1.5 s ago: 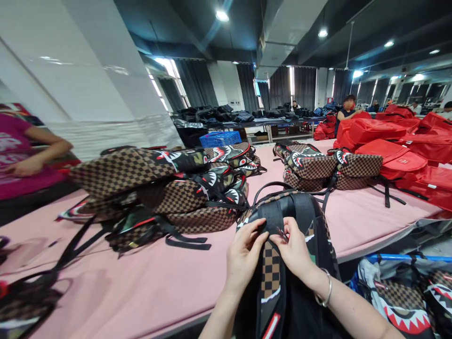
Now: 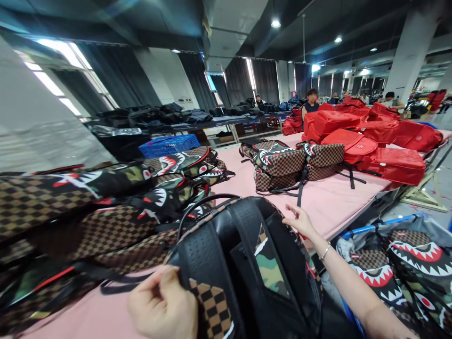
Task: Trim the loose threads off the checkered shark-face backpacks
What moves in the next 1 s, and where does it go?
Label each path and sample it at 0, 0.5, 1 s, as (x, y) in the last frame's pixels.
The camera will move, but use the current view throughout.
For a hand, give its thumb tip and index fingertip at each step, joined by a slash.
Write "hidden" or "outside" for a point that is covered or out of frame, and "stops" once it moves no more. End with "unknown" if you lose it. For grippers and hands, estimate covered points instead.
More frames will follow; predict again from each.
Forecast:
checkered shark-face backpack: (244, 282) (233, 294) (207, 329)
red thread snips: (277, 234) (272, 245) (247, 267)
left hand: (171, 270)/(173, 273) (154, 280)/(165, 267) (215, 258)/(219, 255)
right hand: (283, 222)/(284, 211) (261, 248)/(263, 243) (241, 267)/(235, 261)

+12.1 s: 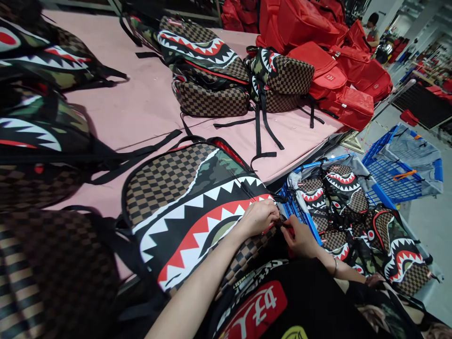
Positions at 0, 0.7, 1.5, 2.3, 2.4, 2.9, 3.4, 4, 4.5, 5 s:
checkered shark-face backpack: (198, 218) (200, 215) (208, 216) (209, 217) (208, 218) (205, 220) (203, 221) (198, 224) (194, 229) (198, 227)
red thread snips: (286, 224) (299, 222) (295, 213) (290, 210) (289, 210) (283, 215) (278, 220) (281, 236) (270, 238) (297, 220)
left hand: (273, 216)/(275, 222) (272, 223)/(270, 227) (274, 214)/(271, 220) (260, 235)/(263, 230) (260, 234)/(263, 231) (259, 235)/(261, 235) (257, 235)/(260, 235) (254, 233)/(258, 235) (256, 235)/(260, 237) (184, 240)/(154, 227)
right hand: (283, 229)/(284, 227) (293, 225)/(291, 220) (289, 219)/(286, 215) (286, 215)/(282, 212) (285, 215)/(282, 213) (279, 221)/(276, 218) (274, 224)/(271, 224) (279, 240)/(278, 234) (269, 243)/(272, 237) (287, 214)/(288, 212)

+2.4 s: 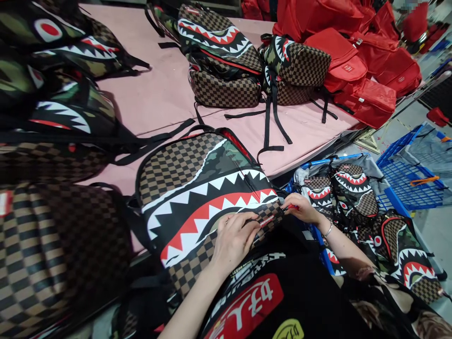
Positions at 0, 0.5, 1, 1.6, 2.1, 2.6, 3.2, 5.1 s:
checkered shark-face backpack: (206, 207) (204, 209) (202, 210) (198, 212) (192, 217) (196, 215) (201, 210) hidden
red thread snips: (290, 207) (282, 212) (277, 216) (278, 233) (266, 234) (297, 218) (292, 210) hidden
left hand: (256, 228)/(260, 226) (255, 230)/(258, 229) (254, 229)/(256, 229) (251, 227)/(255, 229) (253, 229)/(256, 232) (182, 226)/(155, 211) (233, 216)/(233, 213) (110, 275)/(88, 265)
right hand: (285, 212)/(281, 209) (277, 217)/(275, 214) (272, 220)/(269, 219) (275, 237)/(275, 230) (265, 238)/(269, 233) (286, 211)/(288, 209) (280, 203)/(282, 202) unknown

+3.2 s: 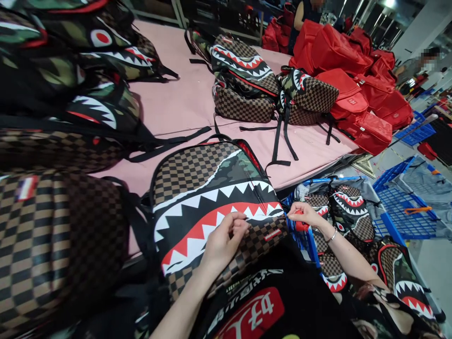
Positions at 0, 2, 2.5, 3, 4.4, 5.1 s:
checkered shark-face backpack: (218, 215) hidden (231, 206) (231, 210) (244, 198) (245, 196)
red thread snips: (299, 224) hidden hidden (224, 257) (227, 239) (226, 239)
left hand: (247, 224)/(245, 222) (118, 274)/(96, 262) (177, 255)/(179, 235) unknown

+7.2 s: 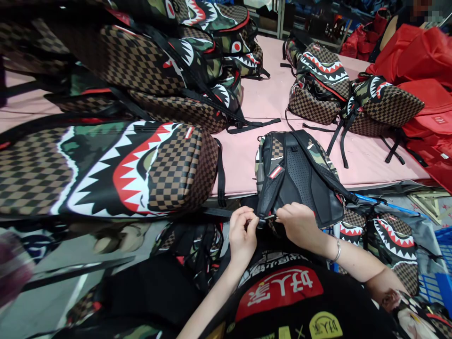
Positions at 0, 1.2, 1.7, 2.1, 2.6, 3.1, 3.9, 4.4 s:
red thread snips: (271, 218) (269, 200) (268, 184) (268, 197) (266, 200) (264, 199) (268, 189) (269, 200)
left hand: (255, 218)/(257, 221) (254, 216)/(247, 204) (253, 201)/(255, 197) (253, 206)/(256, 203) (254, 208)/(257, 205) (254, 209)/(256, 205) (244, 244)/(243, 220) (184, 237)/(179, 212)
right hand: (279, 218)/(280, 222) (257, 202)/(258, 204) (261, 187)/(263, 184) (270, 201)/(269, 199) (269, 200)/(269, 201) (266, 199)/(265, 200) (260, 190)/(267, 195) (267, 201)/(268, 204)

